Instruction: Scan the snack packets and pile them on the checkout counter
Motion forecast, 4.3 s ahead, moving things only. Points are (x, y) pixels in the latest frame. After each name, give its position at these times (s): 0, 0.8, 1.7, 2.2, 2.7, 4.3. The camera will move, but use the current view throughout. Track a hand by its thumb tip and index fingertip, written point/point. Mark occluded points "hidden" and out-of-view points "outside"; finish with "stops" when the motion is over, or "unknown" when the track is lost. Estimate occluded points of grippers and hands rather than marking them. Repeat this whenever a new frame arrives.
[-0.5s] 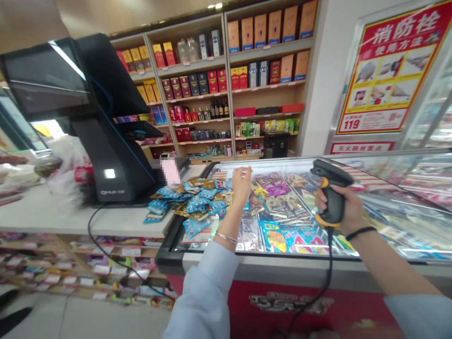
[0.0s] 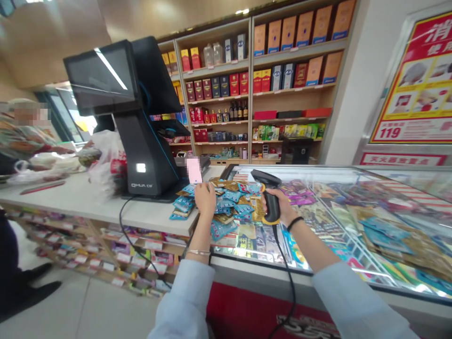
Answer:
black and yellow barcode scanner: (270, 195) (257, 204) (260, 200) (261, 205) (260, 206) outside
blue snack packet: hidden hidden (226, 201) (212, 185) (213, 184) (359, 197)
right hand: (266, 191)/(266, 200) (253, 199)/(253, 205) (255, 196)/(255, 200) (257, 197)/(255, 199) (255, 199)/(253, 202) outside

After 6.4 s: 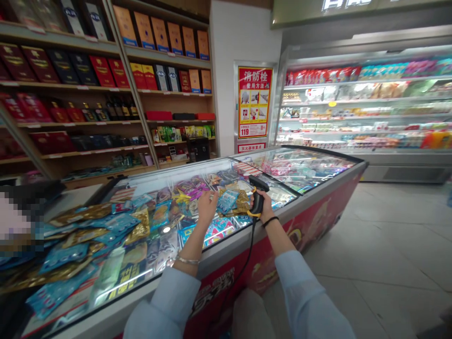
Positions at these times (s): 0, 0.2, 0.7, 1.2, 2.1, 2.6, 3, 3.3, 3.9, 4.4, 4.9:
black and yellow barcode scanner: (260, 196) (260, 196) (253, 191) (149, 205) (124, 227) (125, 226) (125, 228) (121, 231) (118, 235) stops
blue snack packet: hidden hidden hidden hidden hidden (86, 249) (64, 256) (49, 251) (45, 245) (29, 247) (32, 247)
left hand: (217, 192)/(218, 195) (217, 192)/(218, 196) (175, 188)/(180, 191) (59, 224)/(74, 224) (57, 253)/(43, 267) (70, 255)/(57, 256) (12, 269)/(8, 260) (1, 276)/(13, 267) (15, 266)/(9, 258) outside outside

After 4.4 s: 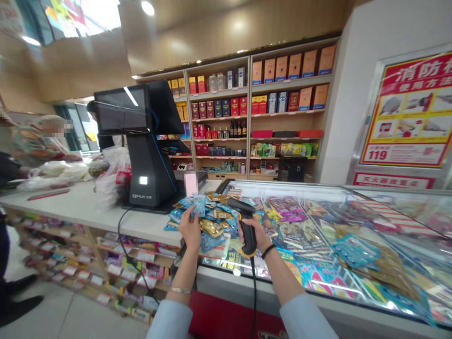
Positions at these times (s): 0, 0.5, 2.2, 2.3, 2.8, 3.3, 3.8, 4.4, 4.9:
black and yellow barcode scanner: (246, 227) (247, 226) outside outside outside outside outside (402, 257) (269, 222)
blue snack packet: (199, 205) (200, 205) (360, 251) (356, 250) (354, 275) (349, 278) stops
left hand: (196, 212)/(195, 207) (196, 212)/(195, 207) (357, 254)/(346, 243) (358, 257)/(348, 246) (356, 258)/(351, 255) (355, 255)/(349, 252) (350, 251)/(346, 250) (278, 218)/(275, 216) (221, 212)/(216, 208)
right hand: (243, 220)/(241, 225) (243, 218)/(242, 229) outside/(435, 246) outside/(435, 250) outside/(431, 253) (449, 260)/(429, 251) outside/(447, 271) (404, 250)/(394, 256) (269, 217)/(266, 220)

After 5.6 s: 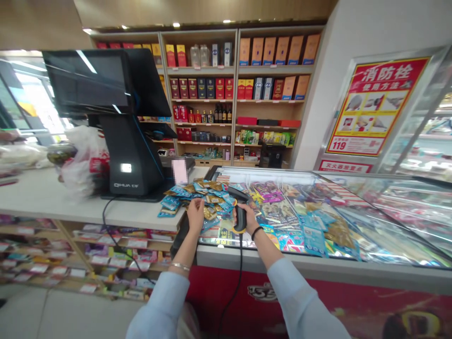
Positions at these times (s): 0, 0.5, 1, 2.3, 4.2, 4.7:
black and yellow barcode scanner: (239, 210) (240, 213) (241, 211) (241, 212) (358, 220) (376, 236)
gold snack packet: hidden (203, 189) (211, 183) (212, 181) (303, 198) (338, 218)
left hand: (203, 200)/(202, 201) (210, 199)/(207, 201) (204, 181)/(202, 182) (201, 181)/(200, 182) (283, 189)/(280, 191) (309, 212)/(309, 209)
right hand: (238, 204)/(236, 209) (238, 205)/(237, 212) (238, 205)/(237, 211) (240, 206)/(237, 208) (357, 215)/(350, 218) (367, 226)/(360, 227)

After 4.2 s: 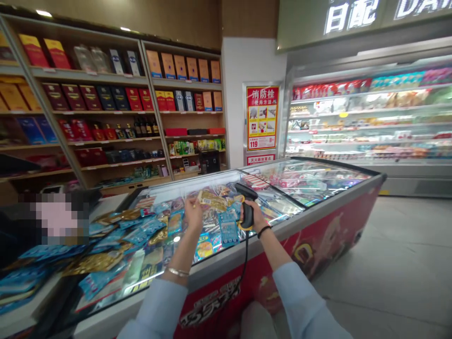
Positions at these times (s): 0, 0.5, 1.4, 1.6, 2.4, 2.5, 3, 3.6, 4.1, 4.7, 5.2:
black and yellow barcode scanner: (247, 206) (263, 212) (266, 210) (264, 211) (244, 206) (226, 206) (148, 227) (139, 237) stops
gold snack packet: (214, 201) (244, 207) (238, 216) stops
left hand: (197, 198)/(196, 201) (224, 211)/(224, 208) (218, 216)/(216, 214) (218, 217)/(216, 214) (190, 203)/(195, 204) (172, 204)/(178, 205) (69, 241)/(84, 242) (89, 251)/(93, 250) (92, 259)/(96, 251) (100, 250)/(106, 243) (101, 249)/(102, 245)
right hand: (245, 203)/(244, 207) (257, 208)/(256, 209) (264, 207)/(262, 206) (263, 208)/(261, 206) (239, 203)/(238, 203) (223, 204)/(222, 203) (144, 223)/(147, 227) (133, 232)/(136, 237) (135, 230)/(138, 234) stops

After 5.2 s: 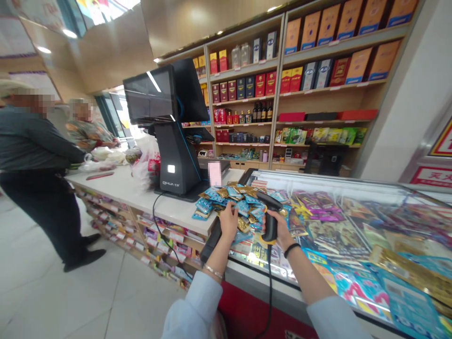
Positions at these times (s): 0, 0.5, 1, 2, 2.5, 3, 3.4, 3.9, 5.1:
black and yellow barcode scanner: (270, 218) (270, 217) (266, 220) (265, 221) (284, 219) (420, 250) outside outside outside
blue snack packet: (241, 206) (235, 188) (230, 181) (229, 182) (236, 185) (297, 189) (404, 237) (436, 269) (436, 269)
left hand: (236, 209)/(237, 206) (229, 193)/(226, 186) (224, 189)/(224, 186) (225, 190)/(224, 186) (231, 193)/(229, 189) (298, 196)/(293, 192) (395, 238)/(386, 230) (413, 260)/(412, 255) (342, 215)/(363, 219)
right hand: (267, 210)/(266, 215) (267, 209)/(266, 214) (261, 211)/(262, 217) (261, 211)/(262, 216) (282, 211)/(278, 212) (417, 238)/(407, 240) outside outside outside

